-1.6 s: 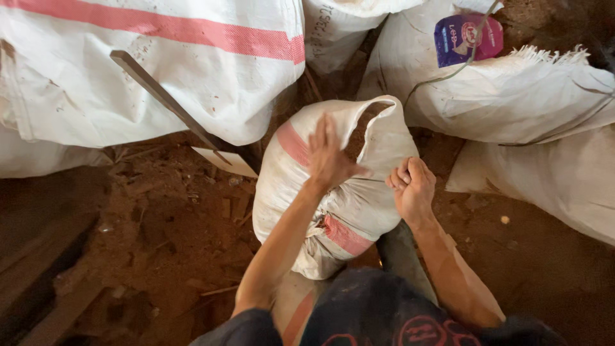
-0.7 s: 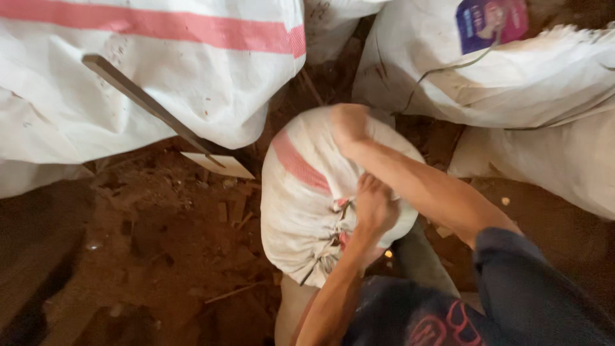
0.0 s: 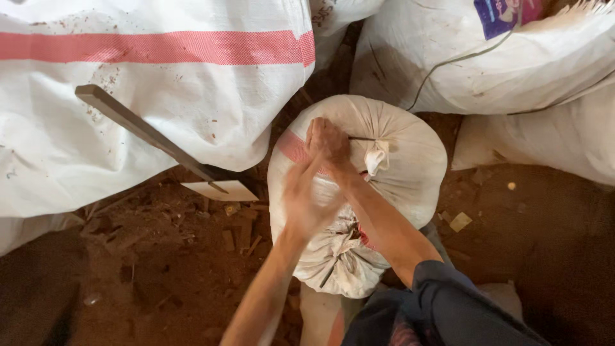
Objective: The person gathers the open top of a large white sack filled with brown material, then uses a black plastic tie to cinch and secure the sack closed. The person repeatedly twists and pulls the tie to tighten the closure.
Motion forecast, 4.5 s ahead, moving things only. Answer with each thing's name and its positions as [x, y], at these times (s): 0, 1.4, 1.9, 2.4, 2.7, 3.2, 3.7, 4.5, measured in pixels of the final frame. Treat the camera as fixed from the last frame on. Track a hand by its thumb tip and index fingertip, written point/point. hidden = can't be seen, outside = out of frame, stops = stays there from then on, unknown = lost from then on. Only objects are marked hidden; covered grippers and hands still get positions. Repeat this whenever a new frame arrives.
filled white sack with red stripe: [354, 192] [366, 193] [363, 187] [373, 194] [370, 202] [367, 198] [372, 194] [360, 196]
black plastic tie: [360, 138] [393, 161] [394, 160] [401, 154] [404, 151] [398, 160] [380, 170] [375, 158]
left hand: [351, 204]/[323, 159] [377, 81]/[377, 98] [367, 76]/[369, 96] [367, 124]/[373, 146] [407, 159]/[390, 146] [380, 157]/[383, 151] [375, 158]/[380, 154] [372, 151]/[370, 146]
right hand: [311, 129]/[317, 131] [415, 157]/[410, 170] [431, 164]/[425, 183] [450, 126]/[456, 144] [424, 98]/[422, 117] [436, 146]/[422, 155] [391, 163]/[391, 166] [376, 159]/[374, 157]

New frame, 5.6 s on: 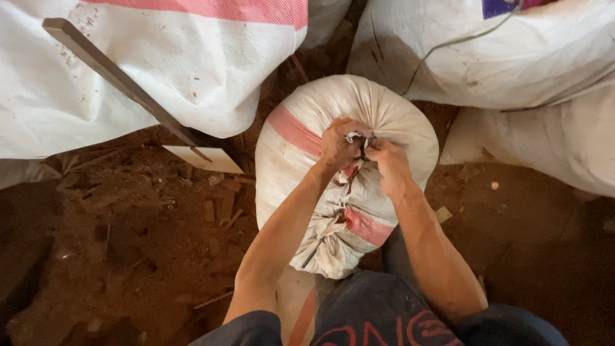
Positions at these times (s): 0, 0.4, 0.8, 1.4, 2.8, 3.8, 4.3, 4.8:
filled white sack with red stripe: [344, 174] [346, 175] [345, 174] [345, 173] [345, 171] [335, 146] [333, 145] [338, 144]
black plastic tie: [363, 149] [359, 152] [365, 148] [366, 153] [365, 151] [388, 119] [381, 109] [365, 115]
left hand: [360, 139]/[364, 134] [355, 145]/[360, 143] [356, 141]/[362, 138] [369, 148]/[369, 139] [370, 139]/[369, 136] [377, 131]/[368, 111] [362, 117]/[364, 103] [361, 114]/[363, 101]
right hand: [367, 150]/[363, 146] [366, 146]/[364, 144] [369, 144]/[365, 143] [368, 151]/[366, 146] [374, 144]/[376, 141] [404, 92]/[403, 92] [386, 89]/[387, 100] [375, 89]/[375, 96]

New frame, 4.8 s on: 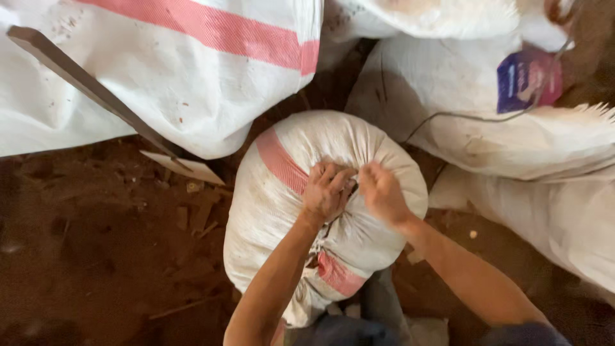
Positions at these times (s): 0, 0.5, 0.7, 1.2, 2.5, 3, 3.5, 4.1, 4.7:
filled white sack with red stripe: [322, 210] [310, 231] [318, 223] [327, 232] [328, 228] [329, 235] [329, 234] [328, 229] [329, 224]
black plastic tie: [354, 185] [376, 186] [366, 189] [363, 200] [361, 194] [360, 199] [357, 199] [362, 200] [378, 198]
left hand: [350, 183]/[354, 172] [346, 194]/[340, 183] [345, 203]/[345, 198] [349, 202]/[349, 193] [351, 200]/[349, 198] [351, 203]/[349, 197] [351, 202]/[348, 185] [356, 210]/[346, 181] [366, 210]/[351, 188]
right hand: [368, 162]/[367, 167] [408, 184]/[401, 186] [401, 199]/[395, 197] [366, 220]/[369, 218] [356, 204]/[370, 199] [363, 206]/[372, 204] [363, 210]/[359, 200] [362, 208]/[368, 206] [506, 155]/[508, 167]

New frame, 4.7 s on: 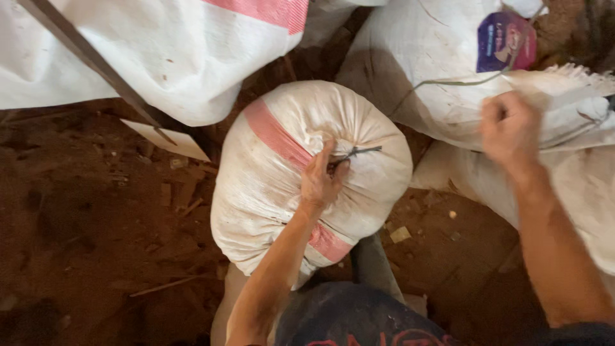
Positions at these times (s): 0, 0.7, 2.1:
left hand: [346, 164]/[332, 142] [348, 158]/[331, 141] [318, 220]/[282, 209]
right hand: [479, 105]/[481, 117] [359, 154]/[372, 160] [352, 136]/[369, 125]

